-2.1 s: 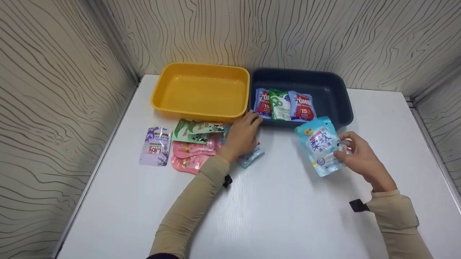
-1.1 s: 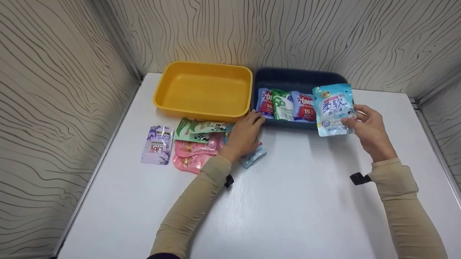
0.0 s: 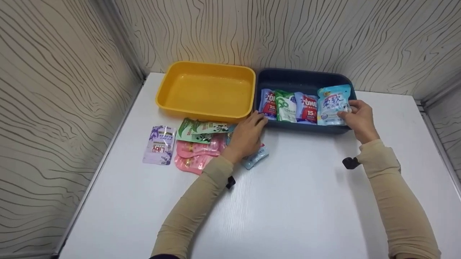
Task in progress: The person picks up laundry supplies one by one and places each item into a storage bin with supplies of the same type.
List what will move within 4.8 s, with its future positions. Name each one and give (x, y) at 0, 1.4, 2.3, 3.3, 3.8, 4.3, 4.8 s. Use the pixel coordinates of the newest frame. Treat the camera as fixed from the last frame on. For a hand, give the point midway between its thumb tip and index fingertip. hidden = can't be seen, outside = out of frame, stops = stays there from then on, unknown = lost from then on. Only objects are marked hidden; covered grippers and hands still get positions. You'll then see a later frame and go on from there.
left hand: (269, 133) (269, 134) (271, 136) (268, 155) (259, 150) (256, 148) (254, 147)
right hand: (348, 114) (344, 118) (335, 127) (334, 134) stops

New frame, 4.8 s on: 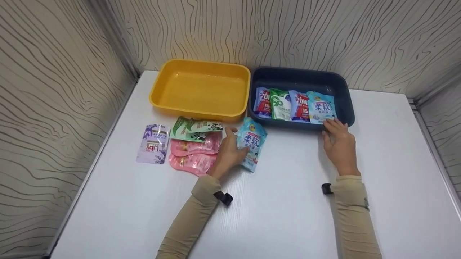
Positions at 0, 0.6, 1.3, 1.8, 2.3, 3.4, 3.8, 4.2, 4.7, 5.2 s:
light blue detergent pouch: (251, 143) (252, 145) (261, 125) (265, 110) (270, 98) (272, 100) (273, 100) (273, 100) (270, 102) (268, 102)
left hand: (248, 145) (250, 147) (256, 130) (259, 115) (264, 111) (275, 107) (273, 109) (273, 108) (283, 122) (272, 126)

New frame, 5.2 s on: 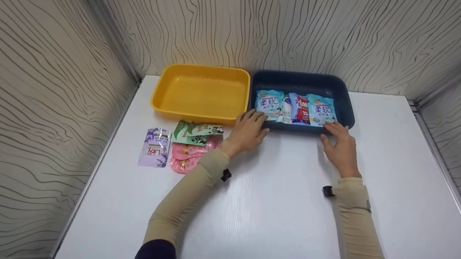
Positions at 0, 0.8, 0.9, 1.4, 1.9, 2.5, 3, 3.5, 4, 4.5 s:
green panda pouch: (206, 129) (206, 129) (206, 129) (206, 129) (206, 129) (202, 129) (205, 128) (208, 110) (217, 96) (222, 99)
left hand: (272, 129) (192, 120) (186, 120) (174, 116) (177, 118) stops
right hand: (327, 135) (316, 134) (307, 134) (260, 135) (221, 141) (213, 138) (216, 129) (223, 116) (231, 103) (234, 106)

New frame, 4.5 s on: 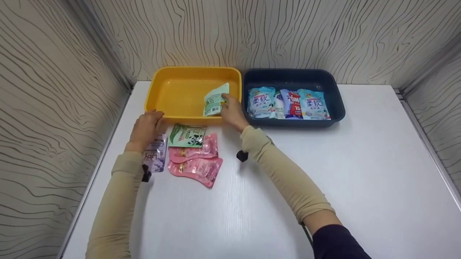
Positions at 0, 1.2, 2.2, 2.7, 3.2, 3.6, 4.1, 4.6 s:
purple Liby pouch: (154, 153) (154, 153) (155, 150) (154, 152) (147, 147) (147, 133) (161, 118) (179, 105)
left hand: (171, 124) (171, 125) (158, 146) (156, 155) (148, 150) (148, 137) (162, 122) (178, 110)
right hand: (228, 106) (229, 112) (232, 128) stops

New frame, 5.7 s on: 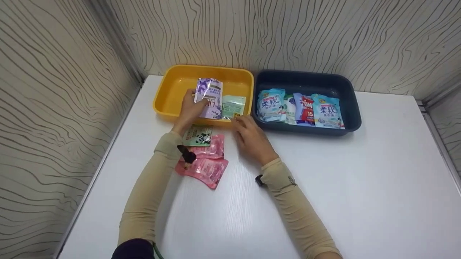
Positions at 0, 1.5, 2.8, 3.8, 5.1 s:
purple Liby pouch: (209, 98) (226, 104) (232, 107) stops
green panda pouch: (197, 136) (197, 136) (197, 136) (196, 136) (176, 143)
left hand: (210, 102) (226, 111) (222, 119) (215, 141) (188, 148)

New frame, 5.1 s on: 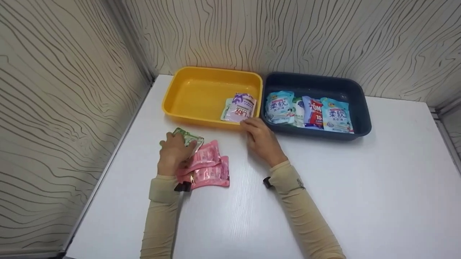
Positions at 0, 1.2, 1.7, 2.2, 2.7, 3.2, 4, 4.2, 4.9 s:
green panda pouch: (184, 141) (183, 137) (179, 135) (186, 129) (193, 117) (201, 105) (215, 100) (215, 100) (215, 106)
left hand: (196, 147) (177, 137) (172, 136) (179, 129) (190, 121) (199, 110) (212, 106) (213, 105) (213, 116)

